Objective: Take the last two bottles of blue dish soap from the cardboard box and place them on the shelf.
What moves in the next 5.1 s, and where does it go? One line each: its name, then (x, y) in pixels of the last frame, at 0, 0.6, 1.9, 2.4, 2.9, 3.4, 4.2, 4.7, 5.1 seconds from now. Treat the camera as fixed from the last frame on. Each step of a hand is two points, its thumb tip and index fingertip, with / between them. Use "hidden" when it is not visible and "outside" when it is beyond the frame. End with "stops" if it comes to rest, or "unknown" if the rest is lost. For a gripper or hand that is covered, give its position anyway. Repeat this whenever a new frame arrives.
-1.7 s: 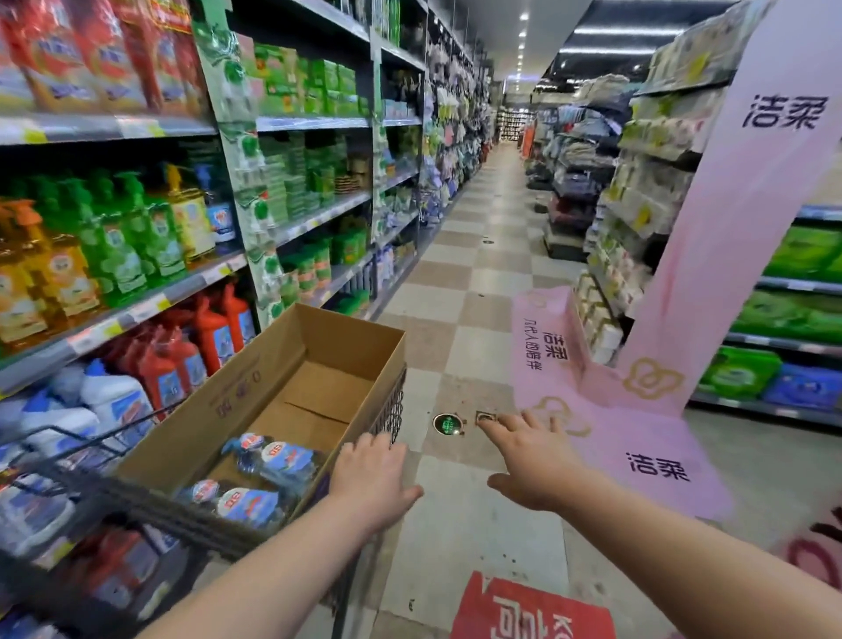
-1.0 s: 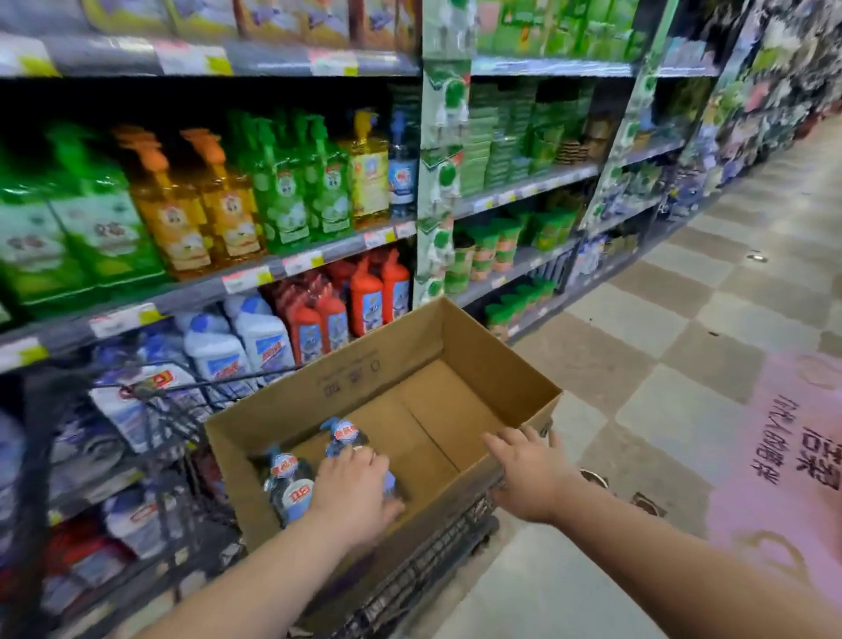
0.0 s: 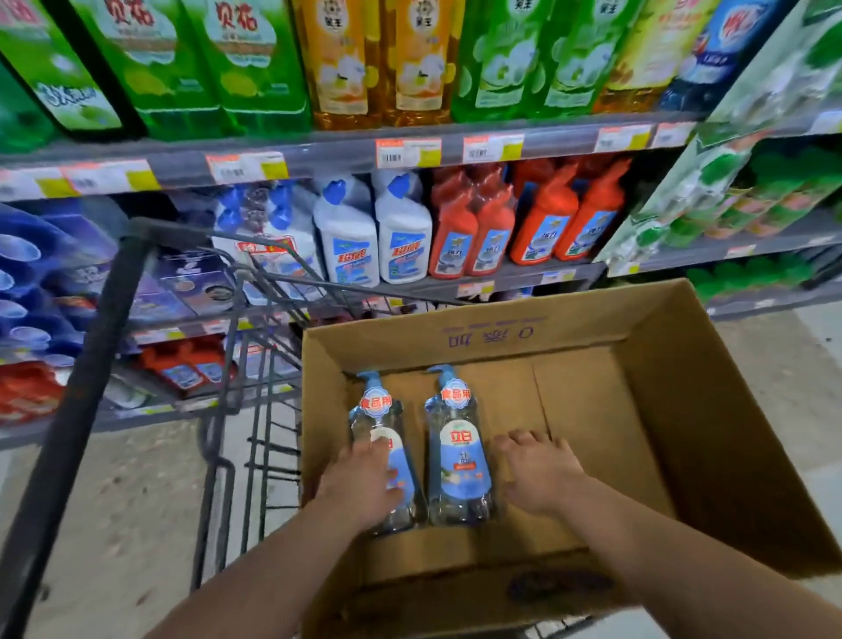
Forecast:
blue dish soap pump bottle: (384, 461) (387, 462) (415, 460) (402, 436) outside hidden hidden hidden outside
blue dish soap pump bottle: (458, 451) (457, 454) (483, 436) (502, 382) (377, 439) hidden hidden outside outside
left hand: (404, 483)/(386, 432) (397, 440)/(369, 435) (431, 441)/(406, 429) (419, 407)/(384, 388) (208, 584)/(127, 535) unknown
right hand: (499, 482)/(496, 437) (449, 441)/(469, 430) (467, 432)/(465, 415) (477, 373)/(464, 334) (309, 434)/(298, 352) unknown

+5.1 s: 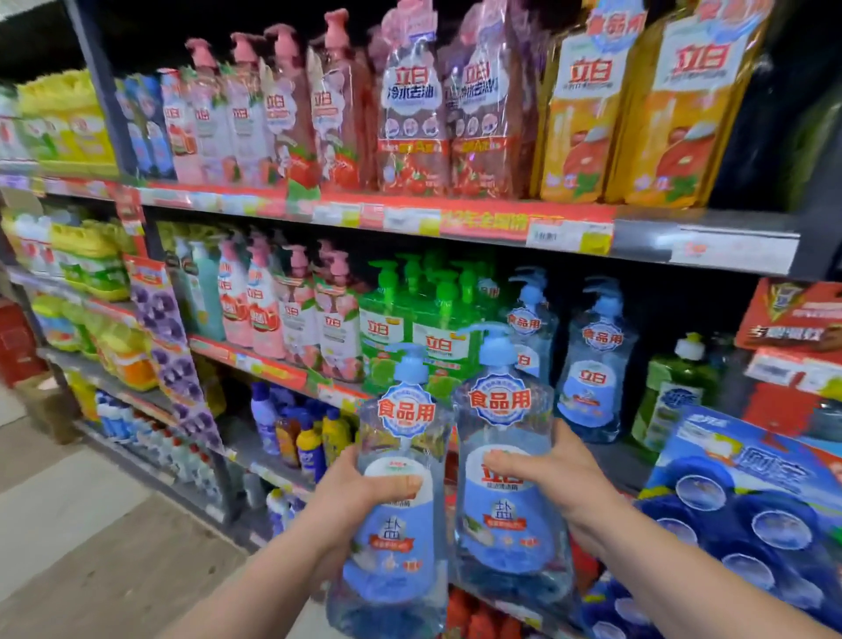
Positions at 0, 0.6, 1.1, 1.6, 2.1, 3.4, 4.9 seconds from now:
blue dish soap pump bottle: (392, 516) (396, 415) (402, 402) (411, 407) (432, 402) (582, 393) (581, 382)
blue dish soap pump bottle: (507, 485) (513, 379) (508, 368) (510, 370) stops
left hand: (422, 494)/(397, 456) (405, 390)/(391, 371) (417, 381)/(402, 365) (425, 385)/(410, 371) (444, 383)/(429, 364) (517, 385)/(526, 338) (531, 344)/(512, 280)
right hand: (483, 462)/(511, 424) (499, 373)/(528, 353) (495, 365)/(521, 347) (496, 371)/(523, 349) (503, 402)/(528, 363) (585, 376)/(609, 339) (578, 319)/(577, 289)

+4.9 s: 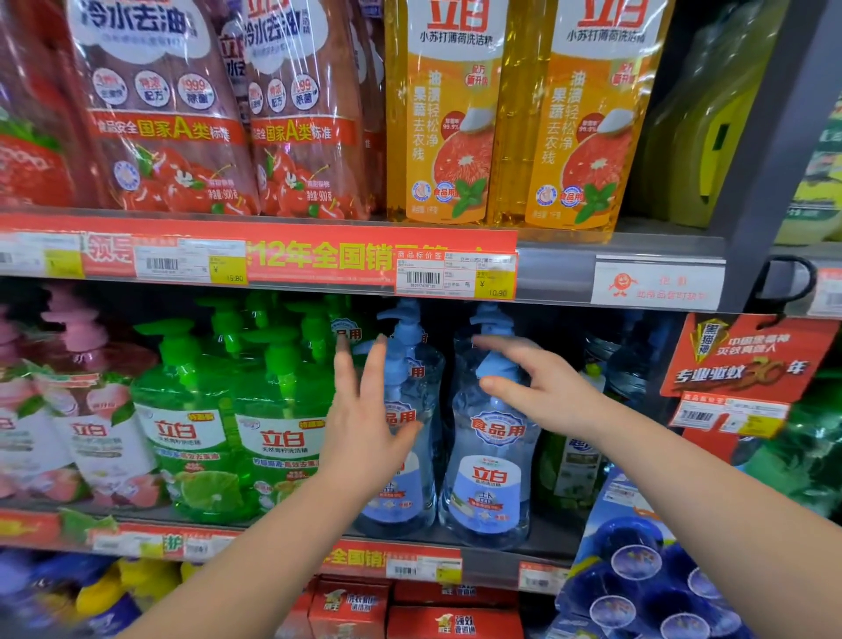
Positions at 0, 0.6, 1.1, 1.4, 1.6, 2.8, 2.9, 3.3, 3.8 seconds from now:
left hand: (419, 416)/(380, 334) (420, 426)/(381, 346) (425, 426)/(395, 349) (413, 438)/(394, 355) (330, 418)/(320, 375) (265, 422)/(260, 347) (259, 424)/(258, 356) (277, 413)/(271, 354) (281, 414)/(272, 357)
right hand: (477, 378)/(467, 333) (475, 448)/(494, 351) (486, 446)/(499, 355) (475, 418)/(518, 314) (427, 378)/(435, 325) (303, 430)/(318, 356) (321, 423)/(321, 321) (359, 416)/(372, 335) (357, 418)/(371, 330)

